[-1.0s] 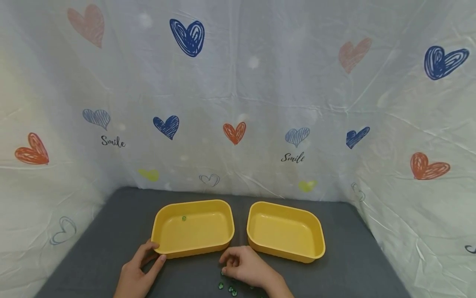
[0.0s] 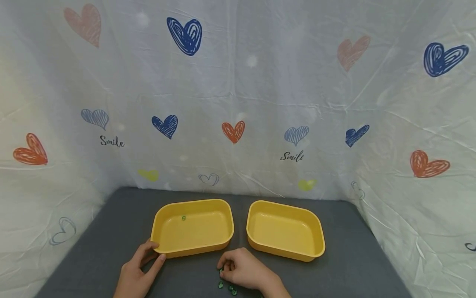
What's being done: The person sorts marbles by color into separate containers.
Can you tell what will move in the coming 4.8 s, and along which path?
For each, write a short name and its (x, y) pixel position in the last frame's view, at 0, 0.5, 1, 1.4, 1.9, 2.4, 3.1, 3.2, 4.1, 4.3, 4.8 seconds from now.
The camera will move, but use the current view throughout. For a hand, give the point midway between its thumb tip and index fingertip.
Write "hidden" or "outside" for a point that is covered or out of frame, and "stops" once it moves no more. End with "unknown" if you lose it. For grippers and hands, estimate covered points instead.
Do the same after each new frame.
green glass marble: (221, 271) (221, 269) (220, 265) (216, 257) (214, 242) (216, 228) hidden hidden hidden hidden hidden
right hand: (217, 275) (217, 273) (216, 269) (212, 259) (209, 243) (211, 228) (212, 228) (212, 228) (212, 231) (214, 234) (219, 245)

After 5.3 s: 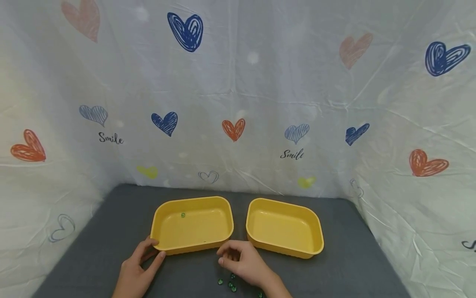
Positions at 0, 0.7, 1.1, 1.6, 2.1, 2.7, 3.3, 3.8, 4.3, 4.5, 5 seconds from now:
green glass marble: (220, 281) (220, 281) (220, 281) (220, 281) (219, 280) (219, 274) (219, 266) (213, 250) (206, 234) (203, 230) (207, 224)
right hand: (216, 258) (215, 275) (213, 282) (214, 285) (213, 283) (214, 277) (215, 268) (208, 252) (202, 236) (199, 231) (203, 226)

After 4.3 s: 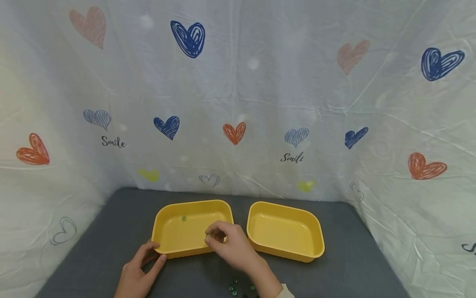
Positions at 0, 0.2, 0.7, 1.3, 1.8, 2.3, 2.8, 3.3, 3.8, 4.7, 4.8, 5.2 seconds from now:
green glass marble: (207, 236) (204, 232) (208, 226) (173, 248) (173, 248) (173, 248) (173, 248) (173, 248) (173, 248) hidden hidden hidden
right hand: (202, 238) (200, 234) (203, 228) (205, 229) (205, 231) (205, 232) (208, 238) (217, 250) (227, 266) (228, 280) stops

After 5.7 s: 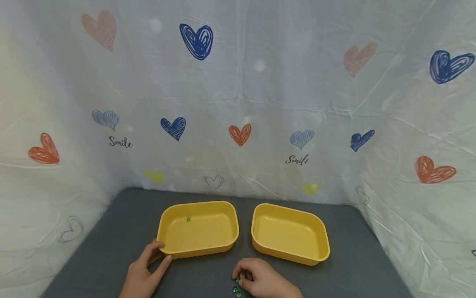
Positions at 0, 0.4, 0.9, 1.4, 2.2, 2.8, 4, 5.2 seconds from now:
green glass marble: (237, 281) (236, 277) (237, 270) (227, 248) (213, 228) (211, 228) (180, 248) hidden
right hand: (234, 280) (232, 278) (231, 270) (221, 251) (209, 230) (208, 229) (211, 231) (225, 272)

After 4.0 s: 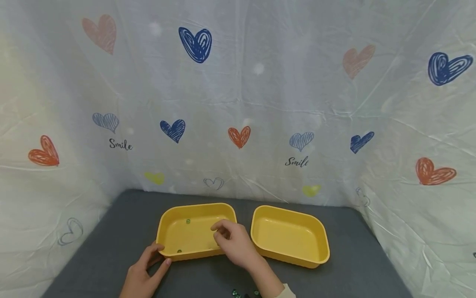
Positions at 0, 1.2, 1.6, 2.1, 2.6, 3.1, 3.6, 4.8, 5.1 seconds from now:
green glass marble: (234, 292) (234, 292) (233, 292) (232, 292) (231, 292) (232, 289) (232, 278) (222, 244) (220, 233)
right hand: (210, 233) (224, 275) (225, 289) (226, 294) (227, 295) (228, 293) (228, 281) (217, 247) (214, 235)

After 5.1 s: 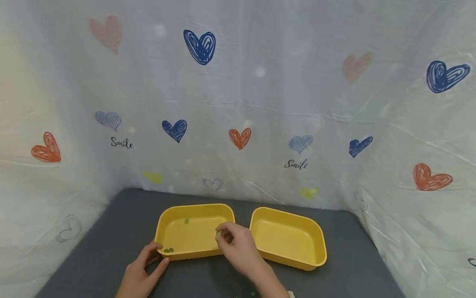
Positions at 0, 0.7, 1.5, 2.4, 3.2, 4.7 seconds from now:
green glass marble: (219, 233) (213, 226) (201, 238) hidden hidden hidden
right hand: (212, 235) (208, 228) (209, 224) (213, 225) (224, 257) (229, 297)

